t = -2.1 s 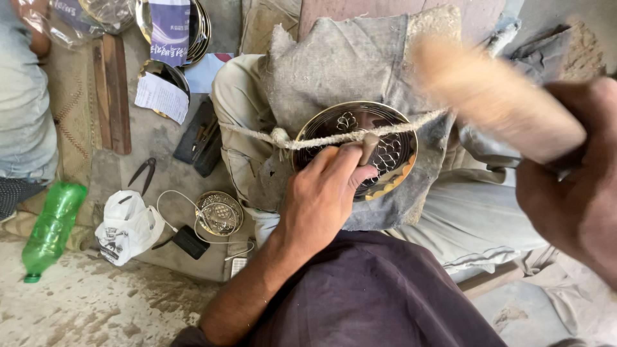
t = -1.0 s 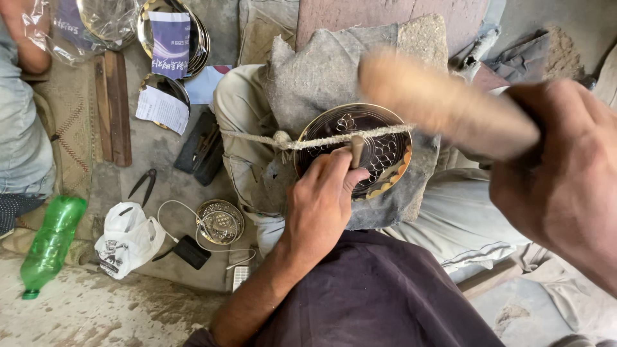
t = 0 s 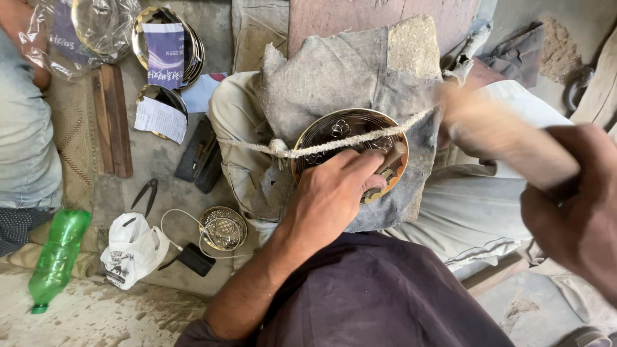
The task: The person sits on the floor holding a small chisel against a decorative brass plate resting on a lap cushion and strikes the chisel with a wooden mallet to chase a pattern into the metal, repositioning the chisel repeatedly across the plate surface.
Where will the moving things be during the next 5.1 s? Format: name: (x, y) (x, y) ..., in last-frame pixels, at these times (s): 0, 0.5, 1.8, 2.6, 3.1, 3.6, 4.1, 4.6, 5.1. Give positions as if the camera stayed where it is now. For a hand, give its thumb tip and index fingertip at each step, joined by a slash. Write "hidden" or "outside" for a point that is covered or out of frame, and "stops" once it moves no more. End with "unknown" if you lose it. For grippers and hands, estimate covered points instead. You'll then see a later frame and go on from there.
wooden mallet: (516, 143) (463, 190) (373, 152) (495, 100) (432, 58) (451, 137) (494, 132) (407, 109) (369, 151)
small metal chisel: (390, 159) (335, 169) (273, 150) (317, 168) (319, 162) (371, 152) (337, 158) (337, 158) (272, 158)
left hand: (381, 178)/(383, 158) (368, 172)/(358, 157) (287, 166)/(272, 148) (338, 177)/(323, 169) (344, 170)/(324, 170) (362, 170)/(365, 141) (350, 175)/(333, 160) (345, 179)/(331, 163) (276, 167)/(267, 146)
right hand: (548, 177)/(536, 135) (440, 216)/(474, 189) (371, 184)/(402, 108) (449, 179)/(500, 125) (461, 107)/(473, 46) (512, 147)/(508, 105) (528, 159)/(538, 120) (474, 148)/(470, 114) (391, 177)/(398, 148)

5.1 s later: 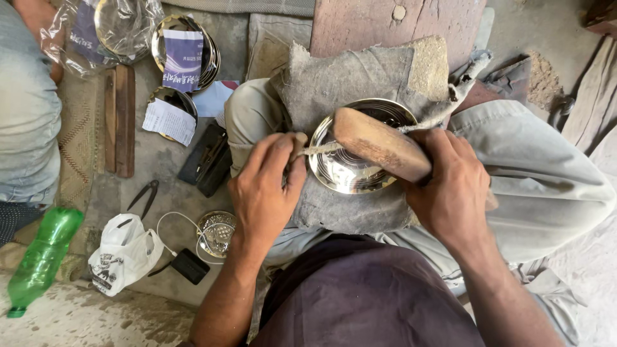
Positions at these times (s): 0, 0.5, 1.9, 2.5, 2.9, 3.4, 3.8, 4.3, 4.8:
wooden mallet: (388, 147) (484, 154) (456, 132) (520, 153) (455, 223) (482, 165) (460, 123) (416, 93) (389, 94)
small metal chisel: (298, 148) (314, 159) (376, 148) (420, 156) (432, 196) (415, 154) (372, 143) (335, 160) (330, 161)
left hand: (301, 157)/(295, 137) (338, 178)/(327, 164) (391, 159)/(375, 139) (409, 170)/(421, 147) (408, 179)/(428, 180) (394, 162)/(411, 146) (381, 159)/(370, 137) (357, 163)/(338, 167) (352, 163)/(334, 169)
right hand: (406, 173)/(415, 145) (438, 185)/(477, 164) (518, 161)/(527, 115) (520, 215)/(536, 184) (446, 248)/(475, 231) (496, 201)/(514, 179) (522, 147)/(501, 114) (481, 115)/(452, 93) (461, 110)/(444, 92)

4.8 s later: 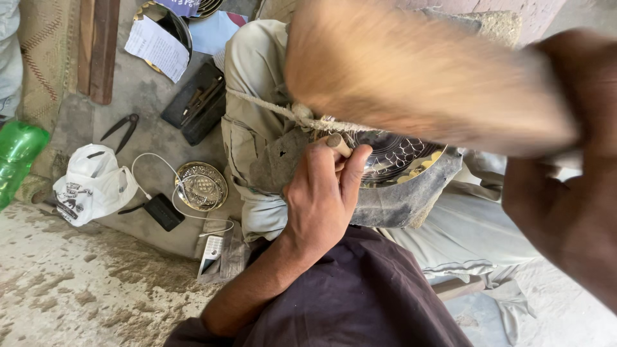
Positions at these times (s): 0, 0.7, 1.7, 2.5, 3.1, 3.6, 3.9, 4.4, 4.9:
wooden mallet: (439, 82) (477, 102) (549, 235) (532, 110) (609, 194) (521, 236) (512, 225) (567, 158) (523, 91)
small metal chisel: (341, 147) (369, 132) hidden (381, 138) (458, 157) (485, 179) (478, 200) (417, 141) (423, 134)
left hand: (367, 157)/(344, 158) (382, 154)/(365, 135) (439, 168)/(468, 168) (406, 150)/(388, 136) (434, 165)/(462, 145) (460, 181)/(488, 167) (448, 185)/(483, 181) (437, 157)/(426, 134) (436, 159)/(424, 140)
right hand: (524, 126)/(514, 98) (562, 146)/(549, 101) (490, 244)/(544, 237) (565, 183)/(576, 153) (557, 216)/(574, 186) (506, 260)/(532, 253) (518, 252)/(536, 257) (566, 195)/(585, 176) (565, 140)/(590, 115)

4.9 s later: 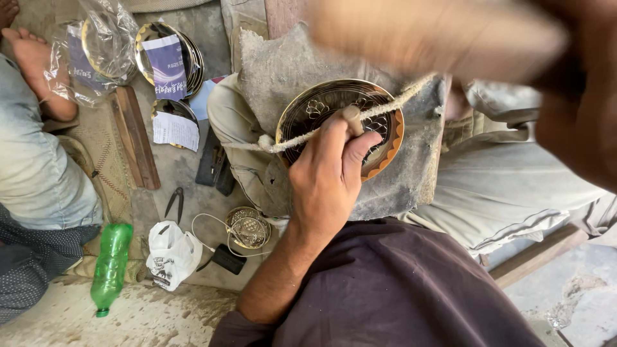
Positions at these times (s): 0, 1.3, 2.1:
wooden mallet: (448, 34) (510, 108) (527, 127)
small metal chisel: (354, 122) (390, 121) (257, 144)
left hand: (377, 140)/(358, 127) (401, 143)/(390, 122) (285, 154)/(264, 140)
right hand: (519, 61)/(527, 25) (569, 140)/(574, 115) (466, 177)/(503, 137)

